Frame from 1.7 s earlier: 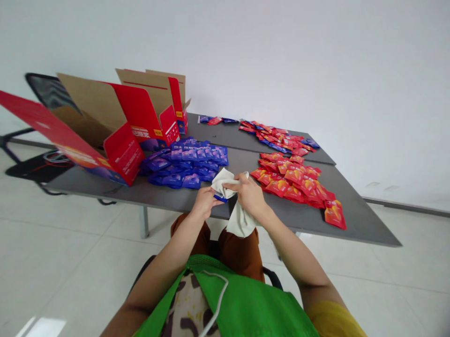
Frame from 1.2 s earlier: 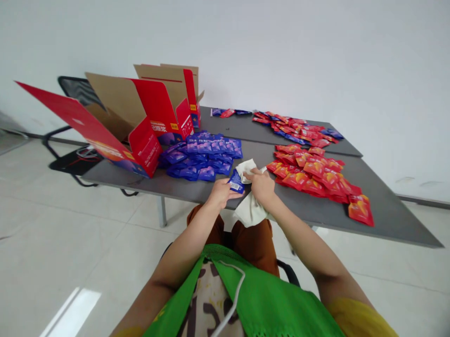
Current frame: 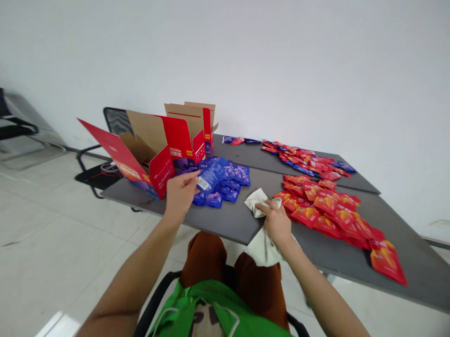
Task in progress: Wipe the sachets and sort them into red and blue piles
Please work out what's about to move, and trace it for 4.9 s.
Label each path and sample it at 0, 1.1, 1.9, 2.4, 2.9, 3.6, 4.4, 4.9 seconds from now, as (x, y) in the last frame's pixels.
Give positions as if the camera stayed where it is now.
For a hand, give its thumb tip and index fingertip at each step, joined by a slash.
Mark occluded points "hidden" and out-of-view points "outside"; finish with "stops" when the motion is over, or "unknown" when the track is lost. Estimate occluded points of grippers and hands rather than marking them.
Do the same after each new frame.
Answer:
pale white wiping cloth: (262, 234) (263, 241) (264, 205) (262, 206) (260, 207) (268, 239) (266, 238) (266, 232)
red sachet: hidden hidden hidden (272, 149) (268, 148) (249, 212) (247, 224) (251, 217)
left hand: (200, 177)/(199, 172) (214, 164)/(210, 162) (247, 152)/(245, 151) (266, 152)/(267, 145) (263, 150)/(264, 147) (250, 215)/(253, 212) (246, 219)/(252, 217) (247, 220)/(253, 219)

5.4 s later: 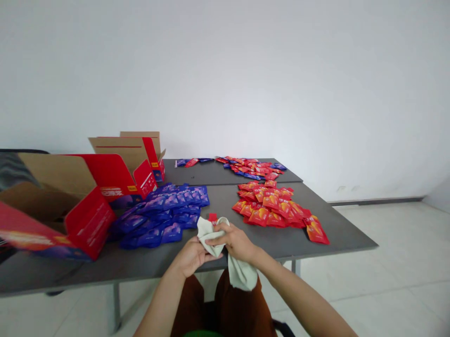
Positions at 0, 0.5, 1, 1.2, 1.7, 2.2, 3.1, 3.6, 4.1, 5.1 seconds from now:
pale white wiping cloth: (232, 257) (239, 247) (230, 253) (226, 244) (203, 244) (205, 255) (221, 260) (227, 257) (204, 252) (219, 265)
red sachet: (213, 223) (210, 236) (214, 239) (207, 234) (212, 226) (209, 233) (202, 248) (192, 247) (191, 259) (264, 191)
left hand: (214, 246)/(216, 234) (210, 244)/(216, 236) (214, 245)/(217, 240) (208, 240)/(209, 238) (213, 235)/(209, 248) (215, 246)/(208, 257) (212, 253)/(216, 262) (185, 246)/(187, 255) (187, 248)/(182, 260) (266, 191)/(265, 194)
right hand: (224, 240)/(207, 241) (235, 217)/(220, 213) (223, 222)/(211, 218) (226, 215)/(214, 207) (214, 245)/(198, 236) (221, 252)/(200, 248) (224, 243)/(207, 238) (228, 238)/(211, 236) (210, 243)/(197, 241) (227, 233)/(222, 225)

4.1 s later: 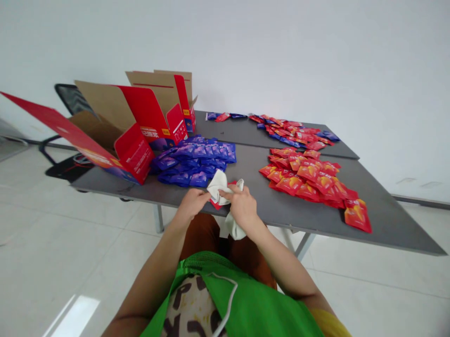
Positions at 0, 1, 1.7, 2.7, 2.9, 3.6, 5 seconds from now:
pale white wiping cloth: (226, 201) (239, 216) (241, 214) (242, 213) (242, 214) (239, 216) (251, 171)
red sachet: (214, 203) (307, 157) (284, 168) (271, 168) (274, 168) (276, 169) (268, 168)
left hand: (212, 194)/(207, 202) (310, 157)/(307, 160) (285, 164)/(290, 164) (269, 170)/(264, 170) (274, 168)/(262, 164) (273, 174)/(270, 174) unknown
right hand: (233, 195)/(221, 191) (252, 191)/(247, 183) (253, 193)/(250, 184) (254, 194)/(249, 183) (254, 194)/(249, 184) (254, 195)/(249, 184) (262, 186)/(250, 168)

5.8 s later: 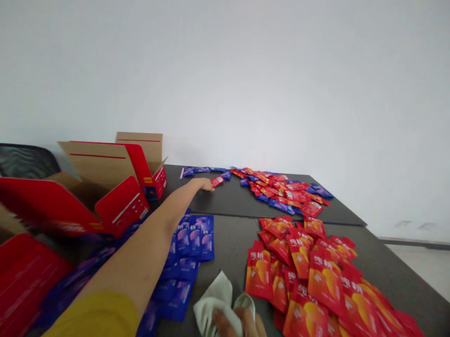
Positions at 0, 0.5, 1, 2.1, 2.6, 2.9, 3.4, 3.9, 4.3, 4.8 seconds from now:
pale white wiping cloth: (226, 313) (223, 313) outside outside outside outside outside outside outside outside
red sachet: (217, 182) (227, 196) (225, 225) hidden outside outside outside outside outside outside
left hand: (214, 189)/(210, 186) (227, 203)/(232, 194) (227, 224)/(228, 226) outside outside outside outside outside outside outside

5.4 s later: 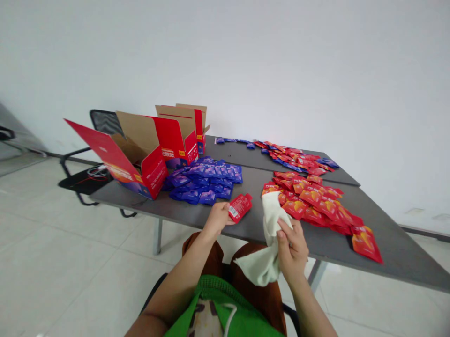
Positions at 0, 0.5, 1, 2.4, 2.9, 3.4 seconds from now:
pale white wiping cloth: (268, 243) (248, 239) (244, 228) (254, 235) (243, 233) hidden
red sachet: (240, 207) (234, 215) (238, 211) (236, 210) (246, 168) (304, 187)
left hand: (231, 205)/(237, 209) (231, 210)/(235, 210) (233, 211)/(237, 209) (238, 217)/(237, 210) (236, 179)/(236, 170) (302, 190)/(308, 187)
right hand: (279, 233)/(274, 221) (244, 214)/(239, 205) (241, 219)/(232, 210) (251, 208)/(249, 201) (245, 208)/(243, 205) unknown

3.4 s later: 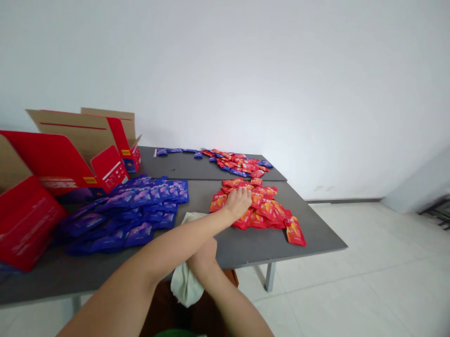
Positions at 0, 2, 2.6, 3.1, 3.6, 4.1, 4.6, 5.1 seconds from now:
pale white wiping cloth: hidden hidden (211, 239) (217, 243) (200, 270) (204, 267) (204, 270) (200, 265)
blue sachet: (198, 155) hidden (204, 170) (202, 191) (186, 242) (185, 240) (199, 223) (182, 245)

